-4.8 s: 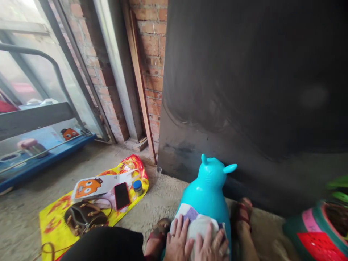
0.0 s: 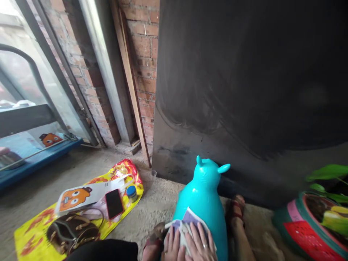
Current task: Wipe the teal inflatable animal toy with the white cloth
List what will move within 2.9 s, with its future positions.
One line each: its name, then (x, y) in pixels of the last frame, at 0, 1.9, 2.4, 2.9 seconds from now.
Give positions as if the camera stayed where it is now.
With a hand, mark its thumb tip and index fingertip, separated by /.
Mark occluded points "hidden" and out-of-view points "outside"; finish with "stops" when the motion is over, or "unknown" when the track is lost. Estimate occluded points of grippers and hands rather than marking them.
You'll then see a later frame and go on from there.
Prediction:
white and purple cloth: (189, 233) (201, 222) (202, 208) (197, 197)
left hand: (181, 246)/(180, 233) (195, 235)/(195, 216) (196, 222)/(200, 207) (195, 211)/(193, 197)
right hand: (186, 246)/(183, 232) (217, 199)/(222, 191) (210, 212)/(213, 201) (202, 195)/(212, 187)

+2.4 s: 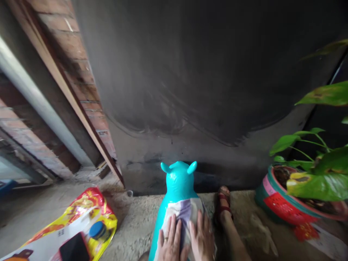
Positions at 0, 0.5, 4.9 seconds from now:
white and purple cloth: (184, 222) (177, 210) hidden
left hand: (180, 242)/(180, 223) (179, 227)/(174, 212) unknown
right hand: (193, 223)/(195, 208) (182, 206)/(189, 194) unknown

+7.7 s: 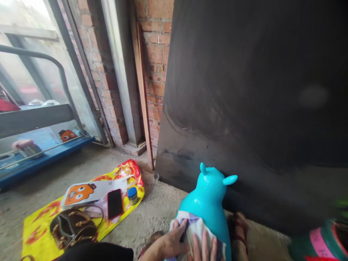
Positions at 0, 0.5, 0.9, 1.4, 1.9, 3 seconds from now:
white and purple cloth: (196, 233) (200, 222) (195, 243) (198, 220) (195, 236) (196, 230)
left hand: (187, 253)/(185, 219) (189, 233)/(186, 205) (191, 251)/(182, 224) (192, 224)/(183, 208) (188, 243)/(180, 222) (188, 236)/(182, 218)

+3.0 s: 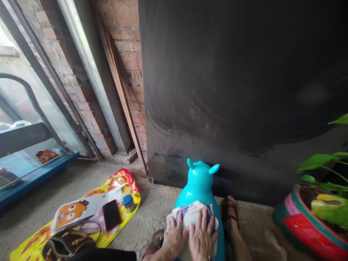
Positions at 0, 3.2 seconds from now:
white and purple cloth: (191, 221) (193, 214)
left hand: (185, 229)/(178, 214) (194, 232)/(187, 210)
right hand: (193, 224)/(199, 212) (197, 215)/(205, 207)

